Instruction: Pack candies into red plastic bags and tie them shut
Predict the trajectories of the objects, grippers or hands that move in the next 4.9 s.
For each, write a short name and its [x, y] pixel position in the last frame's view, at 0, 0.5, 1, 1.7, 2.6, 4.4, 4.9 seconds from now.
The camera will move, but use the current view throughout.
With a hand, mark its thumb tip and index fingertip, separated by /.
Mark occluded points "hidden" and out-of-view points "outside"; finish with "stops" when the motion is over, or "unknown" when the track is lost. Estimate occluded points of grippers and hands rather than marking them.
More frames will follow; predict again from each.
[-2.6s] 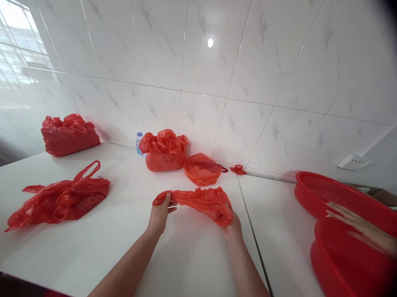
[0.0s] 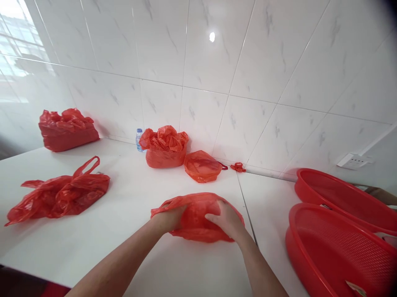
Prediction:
red plastic bag: [198, 217] [198, 220] [199, 216] [200, 215] [200, 221] [204, 202] [203, 202]
right hand: [211, 212]/[212, 204] [205, 217]/[208, 204] [204, 217]/[201, 205] [206, 207]/[205, 198] [220, 205]/[220, 198] unknown

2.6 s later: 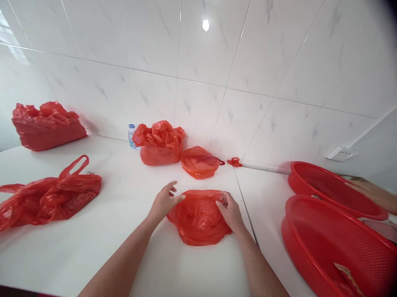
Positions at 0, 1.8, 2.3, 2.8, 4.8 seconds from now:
red plastic bag: [200, 217] [204, 198] stops
handful of red wrapped candies: [347, 276] hidden hidden [291, 220] [204, 201]

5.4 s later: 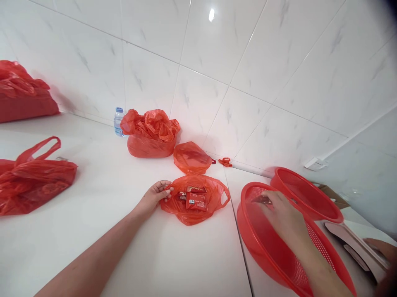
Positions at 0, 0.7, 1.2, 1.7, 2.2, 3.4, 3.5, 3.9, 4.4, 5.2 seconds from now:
red plastic bag: [194, 200] [193, 200] [193, 200] [197, 216] hidden [189, 207] [189, 210] [185, 211] stops
left hand: [171, 191]/[171, 185] [171, 190]/[171, 185] [171, 187]/[170, 180] [176, 165]/[174, 142] [164, 227]/[155, 188] [183, 191]/[187, 188] [186, 194]/[188, 193] [181, 188]/[181, 197] [192, 198]/[192, 195] [180, 189]/[184, 199]

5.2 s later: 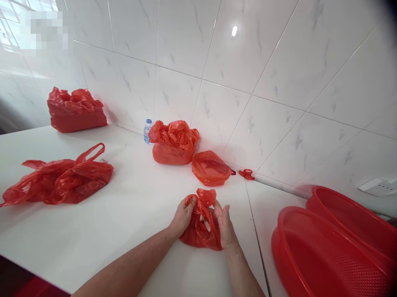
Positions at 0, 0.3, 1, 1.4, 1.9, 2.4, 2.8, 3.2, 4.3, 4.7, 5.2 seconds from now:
red plastic bag: [201, 226] [199, 228] [206, 230] [210, 228] [222, 221] [221, 220] [208, 224] [145, 172] [153, 178] stops
red plastic bag: hidden hidden hidden hidden hidden hidden hidden hidden hidden [182, 134] [210, 170]
left hand: [197, 198]/[201, 209] [197, 199]/[200, 197] [201, 220]/[212, 220] [198, 219]/[210, 218] [198, 210]/[203, 212] [195, 209]/[200, 202] [206, 224]/[211, 210] [141, 175]/[135, 170] [176, 151]/[183, 138] [181, 136]/[186, 134] [200, 160]/[205, 154]
right hand: [226, 203]/[206, 209] [206, 213]/[206, 214] [214, 211]/[211, 204] [222, 209]/[220, 203] [242, 209]/[244, 209] [241, 209]/[239, 209] [221, 207]/[220, 206] [220, 208]/[219, 207] [219, 207]/[216, 207] [220, 206]/[217, 208] [216, 209]/[214, 206]

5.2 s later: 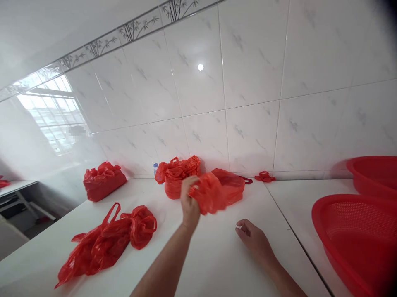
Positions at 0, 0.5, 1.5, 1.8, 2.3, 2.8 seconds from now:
red plastic bag: [209, 193] [234, 229] [229, 214] [242, 222] [235, 230] [244, 224]
left hand: [196, 187]/[199, 180] [223, 232]/[223, 231] [207, 218]/[209, 220] [231, 244]/[236, 250] [241, 260]/[241, 240] [218, 227]/[216, 214]
right hand: [238, 230]/[237, 228] [246, 224]/[248, 230] [260, 221]/[259, 218] [254, 219]/[251, 216] [245, 225]/[242, 225] [266, 215]/[265, 219]

